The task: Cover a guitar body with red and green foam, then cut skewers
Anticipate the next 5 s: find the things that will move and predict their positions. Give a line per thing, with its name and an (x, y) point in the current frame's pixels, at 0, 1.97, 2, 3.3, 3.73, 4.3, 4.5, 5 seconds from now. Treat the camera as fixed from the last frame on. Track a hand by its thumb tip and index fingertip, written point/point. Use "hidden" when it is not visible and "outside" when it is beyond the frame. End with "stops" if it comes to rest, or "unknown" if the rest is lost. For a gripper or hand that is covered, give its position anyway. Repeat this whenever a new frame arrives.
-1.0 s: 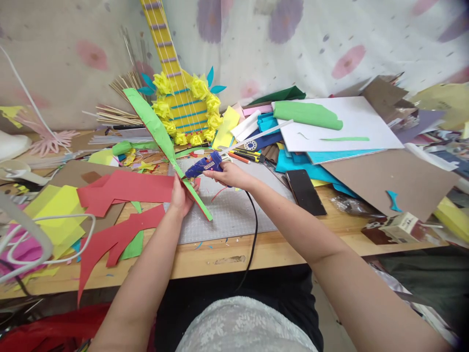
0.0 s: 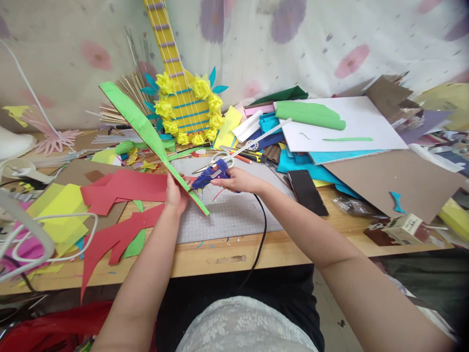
green and red foam guitar body: (148, 137) (118, 141) (118, 141) (101, 155) (91, 146) (90, 140) (89, 133) (103, 137)
blue hot glue gun: (213, 174) (236, 177) (241, 173) (262, 167) stops
left hand: (166, 167)/(182, 176) (148, 169)/(167, 176) (148, 169)/(167, 176) (147, 170)/(167, 173) (150, 170)/(166, 163) (151, 171)/(168, 163) stops
right hand: (210, 183)/(217, 185) (237, 183)/(244, 189) (240, 180)/(246, 186) (197, 190)/(201, 185) (203, 183)/(204, 184) (194, 183)/(206, 187) (198, 184)/(206, 188) (186, 182)/(183, 180)

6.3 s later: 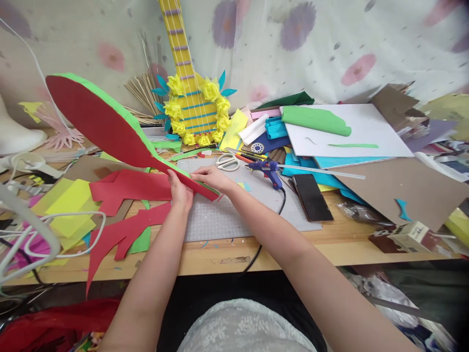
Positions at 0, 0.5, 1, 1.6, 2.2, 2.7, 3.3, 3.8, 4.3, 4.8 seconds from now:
green and red foam guitar body: (121, 134) (124, 135) (128, 133) (122, 130) (146, 128) (142, 134) (137, 138) (141, 150) (148, 152) (144, 151)
right hand: (189, 176)/(188, 180) (185, 175)/(184, 178) (188, 175)/(187, 179) (180, 174)/(176, 176) (193, 172)/(188, 171) (199, 181)/(206, 182) (204, 181)/(213, 187) (207, 184)/(213, 191) (205, 186)/(210, 190) (202, 186)/(210, 192)

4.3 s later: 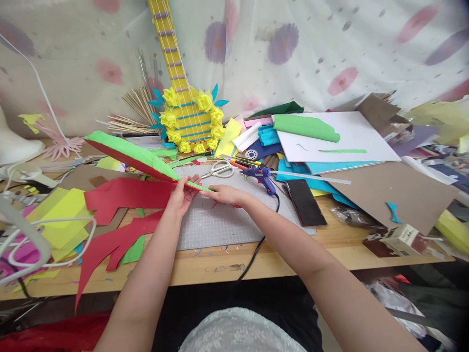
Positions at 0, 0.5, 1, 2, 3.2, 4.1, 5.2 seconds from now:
green and red foam guitar body: (143, 161) (139, 161) (144, 161) (129, 165) (118, 170) (147, 173) (151, 175)
left hand: (187, 174)/(190, 178) (180, 171)/(187, 180) (191, 177)/(194, 177) (181, 174)/(182, 173) (195, 179)/(188, 176) (205, 181)/(208, 180) (217, 188)/(220, 177)
right hand: (199, 193)/(204, 197) (196, 194)/(204, 199) (203, 189)/(217, 192) (210, 189)/(218, 189) (209, 191)/(210, 185) (212, 189)/(214, 174) (217, 192)/(220, 175)

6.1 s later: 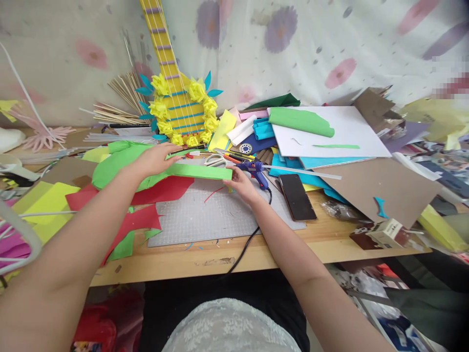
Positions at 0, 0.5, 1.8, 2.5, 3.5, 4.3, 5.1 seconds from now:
green and red foam guitar body: (147, 170) (151, 170) (184, 183) (188, 180) stops
blue hot glue gun: (254, 170) (254, 170) (244, 173) (232, 174) stops
left hand: (183, 159)/(185, 150) (177, 185)/(187, 161) (210, 170)/(204, 160) (211, 169)/(206, 160) stops
right hand: (223, 181)/(225, 168) (231, 179)/(232, 166) (240, 173)/(241, 182) (227, 175)/(233, 188) stops

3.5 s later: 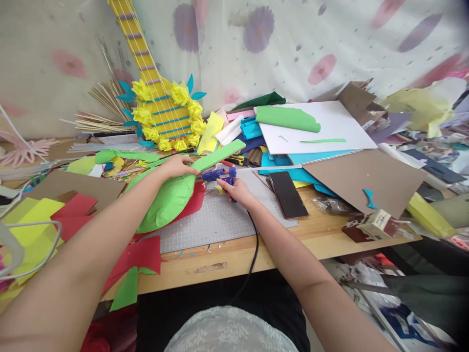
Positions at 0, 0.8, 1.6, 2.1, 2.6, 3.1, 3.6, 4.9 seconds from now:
blue hot glue gun: (221, 176) (221, 176) (221, 176) (221, 178) (221, 179) (222, 178) (221, 184) (251, 173)
left hand: (200, 173)/(196, 164) (200, 173)/(197, 164) (200, 172)/(197, 164) (200, 173)/(195, 162) (201, 173)/(197, 162) (201, 174)/(198, 164) (201, 174)/(199, 163) (196, 165)/(191, 155)
right hand: (216, 179)/(224, 190) (215, 180)/(225, 191) (214, 181)/(224, 190) (214, 183)/(226, 192) (215, 185)/(225, 193) (216, 183)/(226, 192) (215, 190)/(224, 195) (246, 178)/(249, 178)

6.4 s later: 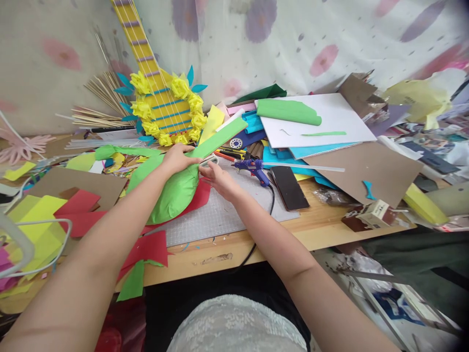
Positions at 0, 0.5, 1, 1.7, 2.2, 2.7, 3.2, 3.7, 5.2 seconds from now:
green and red foam guitar body: (180, 178) (181, 177) (179, 176) (175, 173) (176, 171) (174, 169) (176, 170) (176, 168) (179, 171)
left hand: (201, 161)/(196, 151) (202, 161)/(196, 150) (201, 159)/(194, 148) (198, 153)/(189, 142) (198, 149)/(187, 139) (195, 144)/(184, 134) (196, 144)/(186, 134) (196, 144)/(186, 134) (202, 150)/(192, 140)

